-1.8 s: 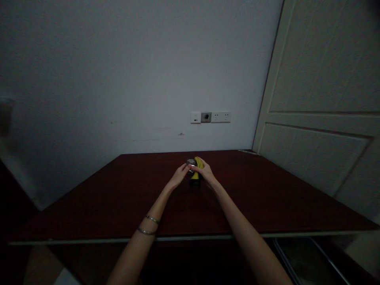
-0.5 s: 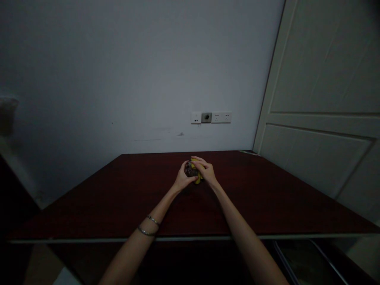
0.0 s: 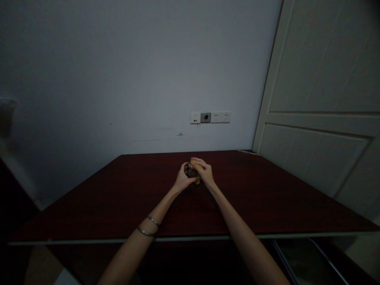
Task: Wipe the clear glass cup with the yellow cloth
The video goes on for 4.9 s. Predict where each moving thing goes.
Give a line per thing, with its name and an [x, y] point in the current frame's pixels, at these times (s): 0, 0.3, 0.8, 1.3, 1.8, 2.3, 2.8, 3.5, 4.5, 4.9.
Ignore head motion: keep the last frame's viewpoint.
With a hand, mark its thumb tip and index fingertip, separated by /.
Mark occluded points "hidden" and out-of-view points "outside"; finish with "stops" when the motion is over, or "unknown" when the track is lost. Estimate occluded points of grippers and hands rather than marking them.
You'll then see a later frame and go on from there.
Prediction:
left hand: [198, 179]/[190, 163] [198, 179]/[191, 163] [199, 181]/[193, 165] [199, 180]/[192, 164] [198, 173]/[192, 163] [196, 173]/[192, 163] [198, 175]/[191, 165] [200, 180]/[193, 166] [190, 165]/[192, 167] [194, 171]/[188, 159]
right hand: [194, 164]/[191, 163] [194, 164]/[191, 162] [194, 165]/[191, 163] [194, 163]/[192, 161] [195, 163]/[192, 162] [195, 164]/[193, 161] [196, 162]/[194, 159] [197, 161]/[194, 161] [191, 171]/[194, 156] [194, 163]/[194, 158]

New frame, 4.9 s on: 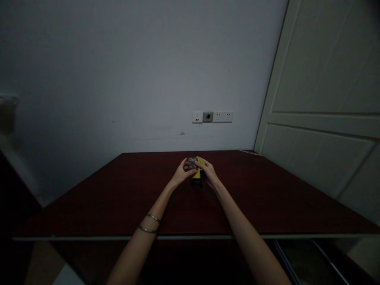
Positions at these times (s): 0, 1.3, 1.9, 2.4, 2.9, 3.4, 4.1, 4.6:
yellow cloth: [199, 169] [201, 178] [200, 179] [200, 179] [198, 176] [200, 175] [199, 172] [198, 172]
left hand: [196, 170]/[189, 158] [200, 179]/[196, 163] [199, 181]/[195, 163] [199, 181]/[195, 163] [197, 174]/[192, 163] [198, 172]/[195, 166] [195, 168]/[191, 162] [194, 169]/[190, 166]
right hand: [197, 162]/[196, 157] [199, 161]/[196, 158] [195, 163]/[193, 161] [194, 162]/[192, 161] [192, 165]/[189, 163] [195, 160]/[192, 158] stops

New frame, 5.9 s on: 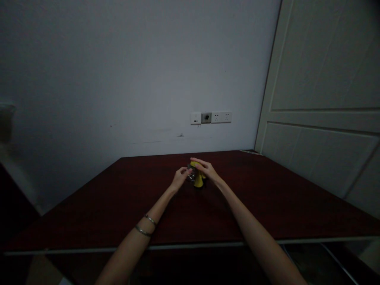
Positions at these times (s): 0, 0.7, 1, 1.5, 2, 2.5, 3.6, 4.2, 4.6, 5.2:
yellow cloth: [198, 176] [200, 169] [198, 172] [196, 168] [202, 179] [197, 171] [199, 176] stops
left hand: [191, 169]/[190, 170] [193, 172]/[190, 166] [196, 176]/[193, 167] [199, 182]/[191, 165] [201, 188]/[195, 167] [198, 182]/[193, 167] [197, 175]/[195, 169] [195, 174]/[192, 169] [196, 177]/[193, 169] [197, 176]/[195, 174]
right hand: [195, 166]/[191, 159] [194, 166]/[197, 157] [193, 167]/[193, 161] [197, 163]/[192, 159] [196, 164]/[192, 163] [192, 170]/[188, 167] [196, 165]/[193, 162] [191, 170]/[188, 167] [193, 167]/[190, 164] [194, 166]/[191, 165]

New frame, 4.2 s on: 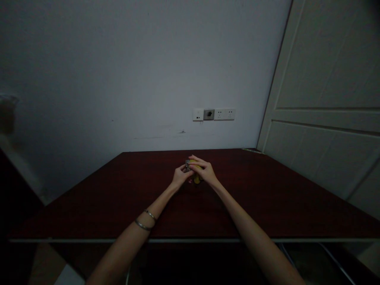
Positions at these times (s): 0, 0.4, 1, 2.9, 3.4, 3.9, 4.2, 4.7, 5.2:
clear glass cup: [188, 166] [190, 168] [192, 169] [186, 171] [185, 174] [188, 169] [188, 171] [190, 172] [195, 176]
yellow cloth: [197, 175] [198, 176] [199, 176] [185, 163] [183, 168] [188, 173] [194, 174] [201, 173] [203, 170]
left hand: [195, 171]/[193, 166] [196, 174]/[194, 166] [198, 173]/[196, 171] [182, 160]/[191, 169] [181, 162]/[191, 168] [184, 162]/[192, 172] [183, 162]/[190, 173] [185, 163]/[196, 175] [190, 165]/[196, 180]
right hand: [192, 167]/[189, 164] [193, 164]/[191, 161] [194, 163]/[192, 162] [190, 170]/[182, 160] [190, 180]/[179, 171] [195, 182]/[184, 177] [201, 184]/[190, 179] [211, 184]/[199, 177] [205, 168]/[197, 162]

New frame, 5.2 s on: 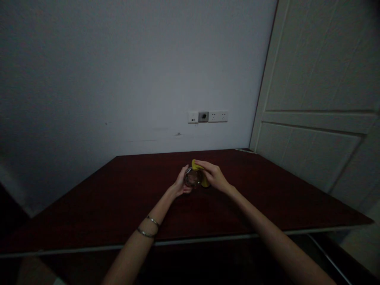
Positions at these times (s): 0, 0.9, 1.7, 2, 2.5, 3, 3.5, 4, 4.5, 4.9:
clear glass cup: [192, 177] [188, 174] [185, 172] [185, 171] [186, 170] [186, 170] [187, 170] [188, 173] [188, 173] [182, 170]
yellow cloth: [201, 171] [199, 177] [194, 176] [193, 176] [188, 179] [186, 180] [189, 174] [191, 170] [201, 177] [195, 183]
left hand: [187, 166]/[194, 182] [181, 165]/[196, 176] [180, 166]/[188, 173] [178, 165]/[190, 171] [177, 164]/[189, 168] unknown
right hand: [202, 169]/[194, 163] [202, 172]/[196, 165] [203, 186]/[191, 174] [201, 186]/[190, 176] [194, 186]/[185, 179] [192, 188]/[184, 181] [196, 183]/[187, 177] [197, 178]/[186, 175] [202, 170]/[195, 165] [197, 180]/[190, 176]

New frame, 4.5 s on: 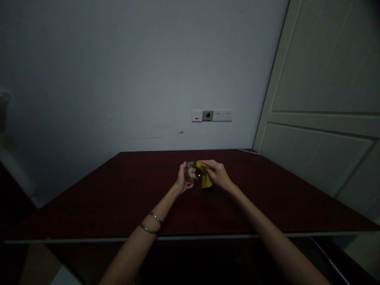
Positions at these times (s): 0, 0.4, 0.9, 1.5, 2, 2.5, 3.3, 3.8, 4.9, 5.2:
yellow cloth: [204, 175] [198, 181] [190, 163] [197, 175] [201, 165] [192, 166] [196, 171] [186, 179] [187, 169] [185, 177]
left hand: [185, 162]/[196, 172] [178, 161]/[194, 167] [185, 163]/[193, 175] [186, 163]/[191, 171] [187, 164]/[198, 180] [187, 165]/[197, 180] [184, 163]/[194, 175] [183, 164]/[192, 170] unknown
right hand: [205, 168]/[199, 163] [201, 178]/[193, 174] [195, 169]/[187, 162] [187, 191]/[180, 187] [205, 167]/[199, 161] [196, 173]/[188, 168] [201, 180]/[193, 172] [191, 186]/[183, 179] [187, 178]/[182, 170] [188, 186]/[181, 180]

